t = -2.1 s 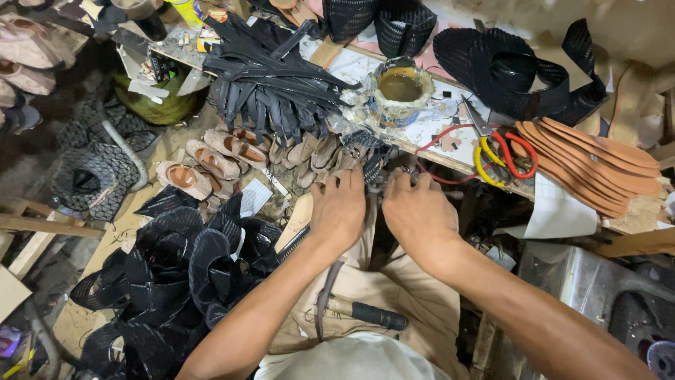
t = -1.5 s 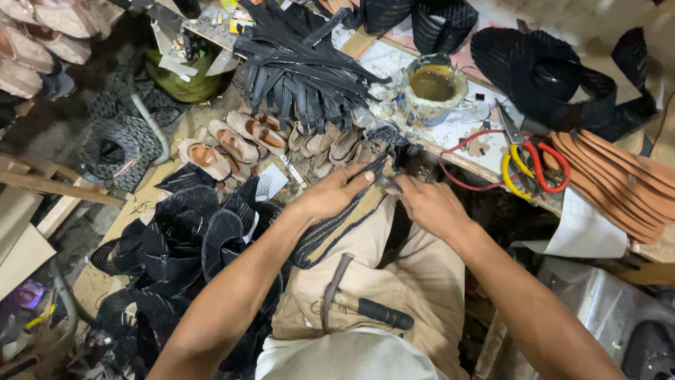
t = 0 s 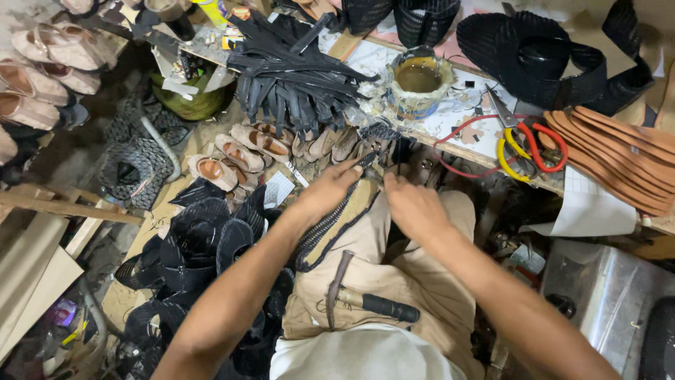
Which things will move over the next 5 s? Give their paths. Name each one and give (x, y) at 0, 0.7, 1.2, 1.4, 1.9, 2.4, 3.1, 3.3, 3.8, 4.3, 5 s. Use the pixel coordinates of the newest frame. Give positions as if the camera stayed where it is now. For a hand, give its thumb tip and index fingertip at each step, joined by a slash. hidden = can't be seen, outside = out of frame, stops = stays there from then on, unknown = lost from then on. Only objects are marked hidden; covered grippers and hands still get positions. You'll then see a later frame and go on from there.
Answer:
black striped shoe on a wooden last: (337, 220) (341, 216) (380, 177) (367, 183) (364, 186) (352, 191) (329, 212) (334, 199) (344, 214) (331, 195) (286, 206)
metal lasting pincers: (380, 172) (378, 167) (403, 144) (390, 149) (419, 152) (416, 164) (422, 220) (413, 207) (380, 213) (356, 204) (308, 208)
left hand: (361, 170)/(364, 166) (361, 159)/(369, 164) (378, 156)/(372, 125) (360, 165)/(352, 131) (373, 158)/(364, 131) (367, 188)/(370, 166) (380, 239)/(380, 207) (350, 204)/(339, 172) (354, 224)/(354, 192) (336, 208)/(334, 173) (282, 206)/(290, 183)
right hand: (395, 193)/(393, 184) (395, 188)/(392, 177) (421, 169)/(420, 155) (423, 174)/(414, 154) (383, 169)/(395, 154) (385, 182)/(387, 173) (397, 224)/(396, 236) (393, 227)/(391, 206) (381, 243)/(391, 232) (363, 222)/(366, 204) (348, 225)/(335, 201)

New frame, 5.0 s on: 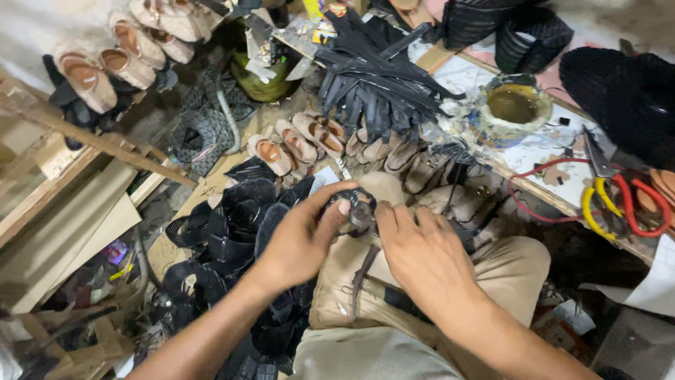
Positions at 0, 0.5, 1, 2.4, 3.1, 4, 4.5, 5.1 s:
black striped shoe on a wooden last: (346, 209) (394, 221) (355, 209) (396, 198) (441, 191) (429, 179) (434, 188) (442, 186)
metal lasting pincers: (365, 215) (421, 227) (375, 213) (459, 167) (527, 110) (583, 166) (595, 156) (595, 156)
left hand: (343, 208)/(354, 186) (395, 231)/(402, 198) (352, 203)/(361, 183) (402, 179)/(392, 162) (467, 173)/(467, 124) (440, 162)/(431, 134) (441, 153)/(428, 132) (430, 135)/(441, 148)
right hand: (402, 241)/(394, 214) (447, 261)/(441, 248) (392, 235)/(386, 209) (426, 176)/(424, 179) (489, 129)/(497, 109) (558, 187)/(594, 153) (517, 175)/(528, 151) (482, 157)/(509, 132)

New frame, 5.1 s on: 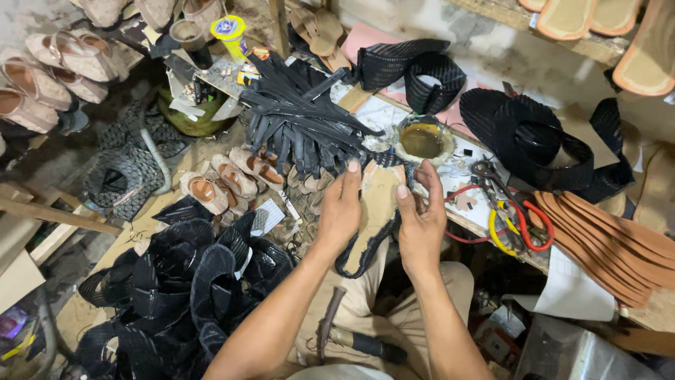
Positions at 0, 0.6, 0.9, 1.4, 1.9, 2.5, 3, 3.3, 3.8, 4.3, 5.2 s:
black striped shoe on a wooden last: (372, 216) (375, 218) (380, 235) (369, 228) (396, 209) (357, 212) (353, 219) (357, 227) (362, 228) (354, 226) (341, 193)
left hand: (356, 169)/(370, 179) (398, 212)/(378, 172) (401, 208)/(389, 177) (383, 196)/(371, 165) (357, 169)/(384, 163) (366, 208)/(348, 163) (364, 211)/(348, 169) (370, 214)/(356, 169) (378, 220)/(361, 170) (374, 222)/(357, 167) (351, 212)/(374, 172)
right hand: (403, 188)/(424, 163) (430, 175)/(466, 147) (448, 206)/(459, 183) (445, 211)/(466, 180) (425, 255)/(411, 232) (413, 168)/(425, 147) (418, 160)/(423, 152) (429, 160)/(430, 154) (420, 196)/(397, 179) (399, 213)/(375, 180) (410, 227)/(408, 190)

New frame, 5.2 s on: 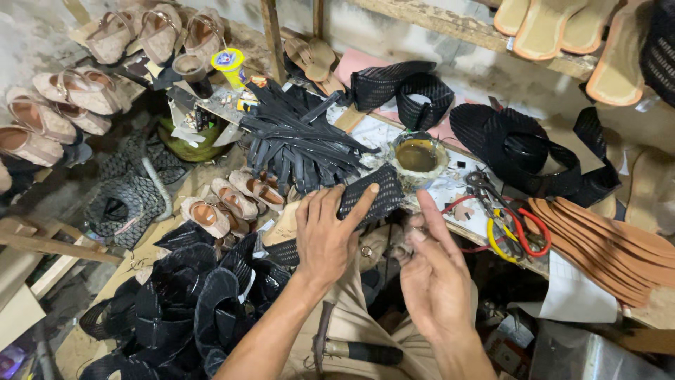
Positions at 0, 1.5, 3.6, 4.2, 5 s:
black striped shoe on a wooden last: (343, 209) (423, 203) hidden hidden hidden
beige flat shoe with buckle: hidden hidden (373, 248) (367, 251) (350, 264)
left hand: (353, 227)/(374, 187) (374, 174)/(413, 169) unknown
right hand: (412, 238)/(408, 202) (453, 244)/(479, 211) (402, 290)/(400, 286) (362, 248)/(359, 244) (347, 302)/(346, 297)

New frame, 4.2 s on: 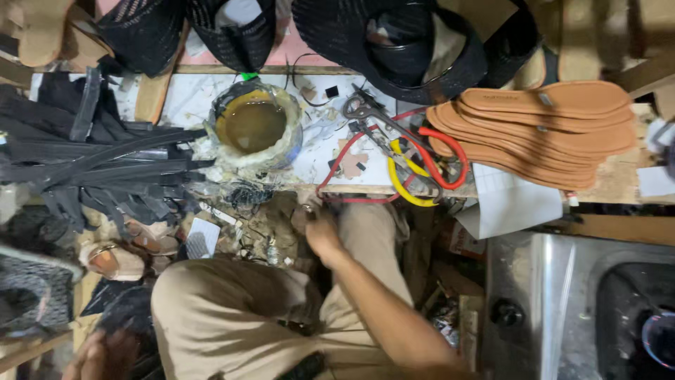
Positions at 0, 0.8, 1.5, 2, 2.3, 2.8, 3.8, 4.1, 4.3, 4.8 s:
beige flat shoe with strap: hidden hidden hidden hidden hidden (421, 283) (391, 285) (366, 276) (327, 311) (295, 353)
wooden shoe last: hidden hidden hidden hidden hidden (429, 284) (405, 283) (379, 262) (347, 280) (291, 315)
beige flat shoe with buckle: (304, 216) (286, 247) (285, 275) (295, 246) (301, 229) (310, 202) (309, 200) (312, 193) stops
left hand: (88, 320)/(97, 311) (300, 276)/(290, 258) (283, 295)/(294, 272) (295, 296)/(299, 281) (297, 268)/(305, 253) (309, 255)/(320, 248) (324, 249)/(328, 232) (327, 251)/(326, 228) (312, 296)/(330, 267) (274, 293)/(304, 283)
right hand: (297, 215)/(294, 211) (306, 278)/(304, 272) (401, 222)/(402, 218) (387, 222)/(400, 213) (403, 230)/(419, 213) (455, 282)/(467, 229) (465, 267)/(485, 212) (428, 252)/(432, 206) (382, 249)/(375, 208) (354, 257)/(333, 240)

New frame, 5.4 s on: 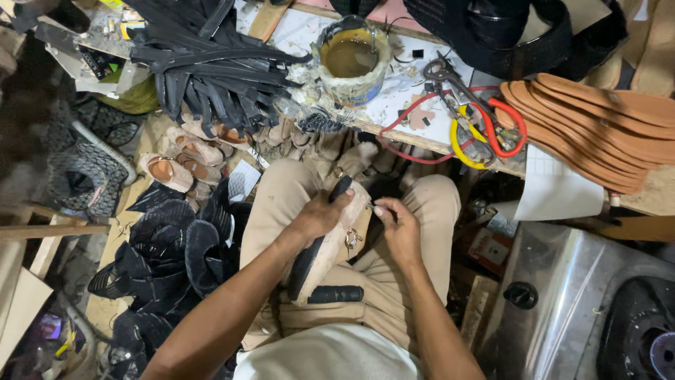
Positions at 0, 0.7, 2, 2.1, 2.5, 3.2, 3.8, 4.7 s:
beige flat shoe with strap: (330, 241) (378, 251) (399, 272) (396, 273) (384, 259) (429, 378) (347, 281) (332, 188)
wooden shoe last: (356, 230) hidden hidden hidden hidden (377, 311) stops
left hand: (350, 192)/(331, 202) (400, 222)/(383, 190) (394, 206)/(400, 214) (398, 204)/(401, 209) (406, 211)/(404, 186) outside/(379, 332) (330, 304)/(347, 255) (348, 208)/(320, 184)
right hand: (380, 210)/(379, 204) (399, 180)/(389, 182) (393, 197)/(397, 211) (395, 197)/(396, 208) (360, 289)/(405, 245) (494, 357)/(474, 322) (406, 188)/(369, 176) (375, 258)/(388, 213)

